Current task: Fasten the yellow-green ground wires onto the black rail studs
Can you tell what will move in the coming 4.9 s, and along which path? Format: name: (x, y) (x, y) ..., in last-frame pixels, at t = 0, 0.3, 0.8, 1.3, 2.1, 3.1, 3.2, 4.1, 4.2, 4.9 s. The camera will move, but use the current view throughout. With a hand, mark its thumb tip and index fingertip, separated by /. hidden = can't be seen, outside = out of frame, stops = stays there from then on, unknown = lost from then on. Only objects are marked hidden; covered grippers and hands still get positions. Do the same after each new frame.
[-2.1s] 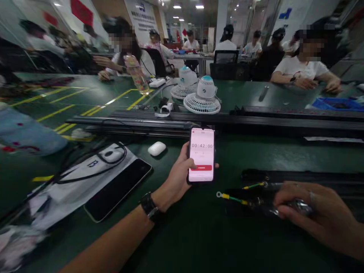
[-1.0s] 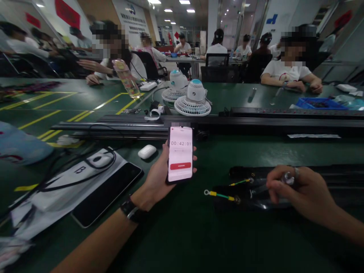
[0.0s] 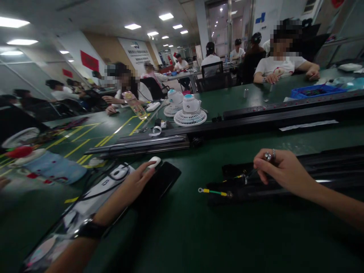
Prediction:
black smartphone: (159, 183) (167, 186) (160, 184) stops
silver open-end wrench: (259, 165) (263, 169) (284, 149) (279, 154) (268, 170) (243, 191) (242, 192) (242, 182) (240, 181) (258, 162)
left hand: (159, 168)/(158, 163) (172, 173)/(170, 164) (244, 166)/(254, 169) (245, 170)/(249, 172) (242, 173)/(247, 173) (244, 176)/(248, 177) stops
right hand: (253, 162)/(258, 172) (257, 168)/(263, 178) (283, 135)/(286, 147) (275, 144)/(279, 156) (257, 171)/(266, 179) (237, 194)/(240, 198) (237, 194)/(240, 200) (235, 185)/(240, 191) (233, 185)/(237, 190) (252, 159)/(253, 168)

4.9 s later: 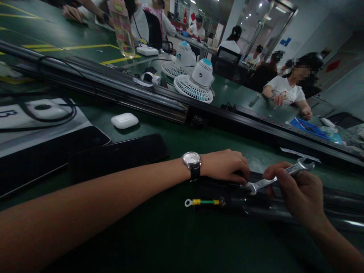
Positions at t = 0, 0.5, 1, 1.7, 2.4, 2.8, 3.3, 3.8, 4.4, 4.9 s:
silver open-end wrench: (280, 177) (274, 177) (253, 202) (249, 210) (252, 205) (253, 208) (253, 207) (248, 212) (253, 193) (257, 199)
left hand: (246, 186)/(246, 184) (242, 183)/(252, 181) (243, 185)/(245, 182) (244, 188)/(243, 183) (245, 186)/(252, 182) (241, 183)/(258, 181) (245, 185)/(258, 178) (244, 185)/(258, 179) (245, 187)/(249, 183) (246, 190)/(249, 185)
right hand: (274, 172)/(267, 182) (270, 170)/(263, 181) (235, 206)/(240, 205) (230, 218)/(236, 211) (240, 207)/(241, 208) (240, 212)/(235, 213) (238, 209)/(240, 210) (232, 214)/(234, 215) (241, 196)/(239, 199) (240, 204)/(244, 202)

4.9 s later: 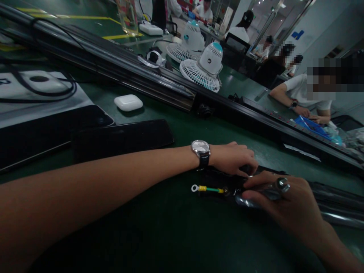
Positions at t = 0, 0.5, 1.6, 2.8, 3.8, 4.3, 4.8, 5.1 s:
silver open-end wrench: (264, 189) (257, 198) (258, 198) (257, 189) (256, 192) (256, 199) (255, 193) (263, 188)
left hand: (248, 181)/(251, 176) (245, 178)/(249, 176) (248, 179)/(251, 176) (246, 175)/(251, 172) (245, 176)/(249, 174) (243, 174)/(250, 173) (243, 174)/(248, 173) (246, 176)/(250, 174)
right hand: (248, 192)/(249, 191) (238, 199)/(243, 196) (241, 199)/(244, 195) (247, 191)/(246, 190) (244, 195)/(244, 194) (246, 204)/(238, 201) (251, 199)/(239, 194) (255, 194)/(248, 190)

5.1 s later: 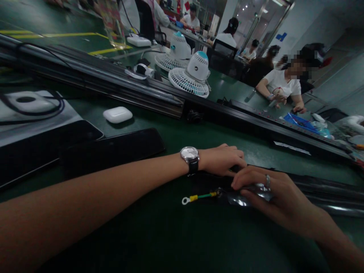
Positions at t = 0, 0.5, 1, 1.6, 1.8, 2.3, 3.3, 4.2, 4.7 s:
silver open-end wrench: (250, 188) (248, 183) (247, 178) (246, 186) (246, 189) (244, 197) (245, 197) (246, 198) (258, 195)
right hand: (244, 195)/(236, 191) (240, 188)/(239, 189) (237, 185)/(234, 187) (235, 190)/(234, 193) (234, 192)/(232, 190) (234, 203)/(230, 201) (232, 199)/(233, 199) (233, 200)/(235, 198) (248, 200)/(240, 197)

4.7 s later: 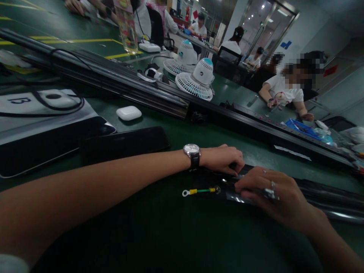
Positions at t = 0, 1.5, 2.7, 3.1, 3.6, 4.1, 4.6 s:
silver open-end wrench: (253, 190) (245, 193) (250, 191) (248, 200) (252, 187) (246, 195) (255, 188)
right hand: (244, 195)/(237, 191) (234, 196)/(233, 194) (240, 196)/(237, 191) (238, 205)/(231, 202) (240, 193)/(238, 191) (237, 201)/(233, 198) (243, 195)/(240, 192)

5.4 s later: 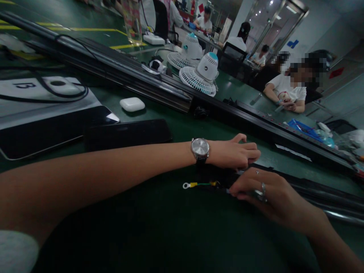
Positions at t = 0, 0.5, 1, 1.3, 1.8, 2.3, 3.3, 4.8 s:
silver open-end wrench: (247, 193) (251, 184) (242, 193) (253, 185) (248, 181) (253, 184) (251, 183) (246, 193)
left hand: (240, 168)/(237, 173) (235, 165)/(235, 169) (228, 165)/(222, 166) (206, 164)/(207, 166) (208, 206)/(221, 172) (203, 193)/(222, 173) (204, 194)/(223, 174) (205, 195)/(225, 171)
right hand: (241, 197)/(232, 196) (241, 192)/(236, 186) (246, 197)/(232, 201) (248, 194)/(242, 188) (243, 188)/(235, 184) (249, 192)/(241, 188) (244, 191)/(240, 186) (242, 200)/(233, 195)

